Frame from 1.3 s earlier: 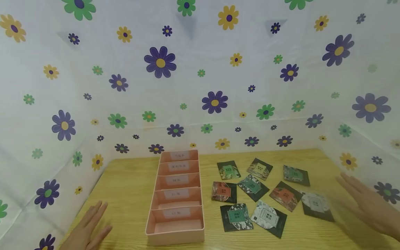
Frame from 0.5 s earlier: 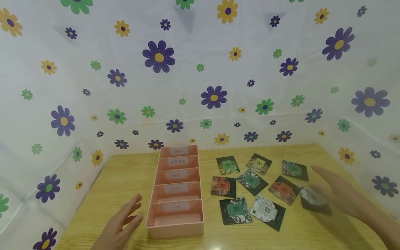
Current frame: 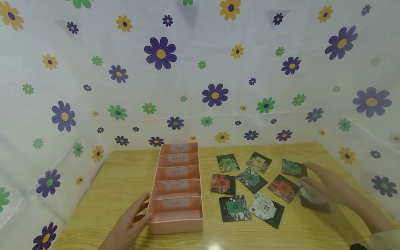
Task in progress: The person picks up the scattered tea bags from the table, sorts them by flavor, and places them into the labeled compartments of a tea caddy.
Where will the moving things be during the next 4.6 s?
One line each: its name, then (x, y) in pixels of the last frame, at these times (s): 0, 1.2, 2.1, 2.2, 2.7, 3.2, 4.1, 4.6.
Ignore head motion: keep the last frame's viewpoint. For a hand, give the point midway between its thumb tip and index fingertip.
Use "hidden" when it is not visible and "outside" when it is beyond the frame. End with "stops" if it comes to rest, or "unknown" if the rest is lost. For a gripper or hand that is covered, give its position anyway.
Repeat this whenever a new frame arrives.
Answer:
dark green tea bag: (294, 168) (294, 168) (293, 169) (293, 169) (295, 173) (297, 172) (298, 171) (303, 166)
right hand: (300, 169) (290, 162) (288, 166) (289, 169) (293, 170) (295, 164) (297, 166) (302, 158)

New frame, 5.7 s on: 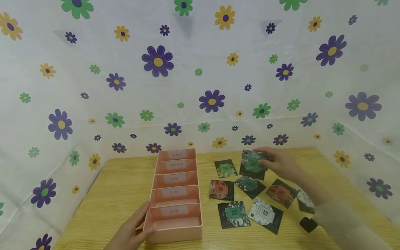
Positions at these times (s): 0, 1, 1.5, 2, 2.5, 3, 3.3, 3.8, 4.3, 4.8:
dark green tea bag: (253, 165) (196, 166) (188, 165) (182, 181) (183, 182) (184, 183) (185, 183) (186, 183) (192, 183) (192, 183)
right hand: (255, 155) (199, 156) (190, 157) (187, 177) (192, 184) (193, 184) (194, 184) (194, 183) (211, 165) (245, 152)

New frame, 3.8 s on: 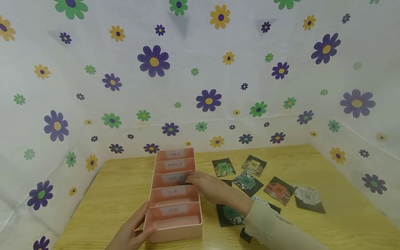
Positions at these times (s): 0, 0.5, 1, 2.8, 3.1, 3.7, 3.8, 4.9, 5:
red tea bag: (279, 190) (279, 190) (279, 190) (277, 183) (275, 181) (276, 182) (277, 181) stops
right hand: (192, 182) (209, 164) (242, 150) (274, 181) (275, 174) (272, 177) (272, 177) (276, 170) (276, 170)

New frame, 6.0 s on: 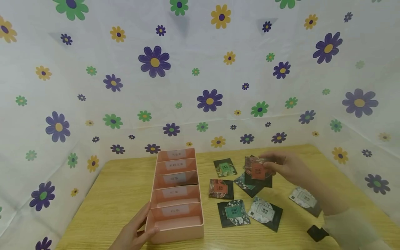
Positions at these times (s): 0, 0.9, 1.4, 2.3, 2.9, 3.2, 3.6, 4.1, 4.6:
red tea bag: (258, 172) (196, 181) (181, 191) (184, 201) (187, 201) stops
right hand: (260, 161) (200, 175) (188, 190) (193, 201) (198, 192) (214, 175) (221, 176) (219, 186) (220, 189)

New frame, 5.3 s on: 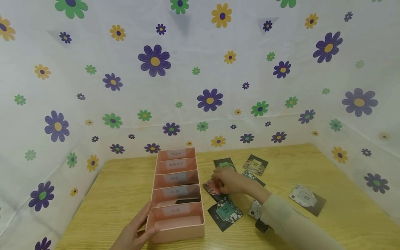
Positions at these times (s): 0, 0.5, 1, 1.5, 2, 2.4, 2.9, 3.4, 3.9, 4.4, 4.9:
red tea bag: (217, 189) (218, 188) (218, 185) (223, 169) (211, 169) (195, 178) (184, 195) (183, 200) stops
right hand: (217, 182) (216, 184) (219, 173) (227, 160) (218, 160) (203, 169) (192, 190) (194, 201) (195, 197) (214, 184) (226, 201)

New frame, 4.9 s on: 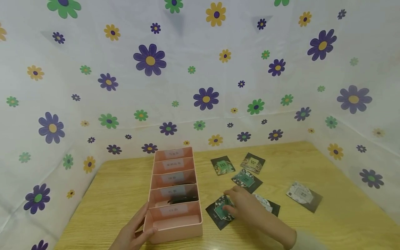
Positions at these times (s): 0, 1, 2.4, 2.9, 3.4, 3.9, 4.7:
teal floral tea bag: (223, 212) (221, 209) (225, 203) (224, 195) (212, 169) (186, 148) (176, 168)
right hand: (224, 199) (223, 200) (226, 191) (227, 182) (220, 159) (198, 141) (186, 164)

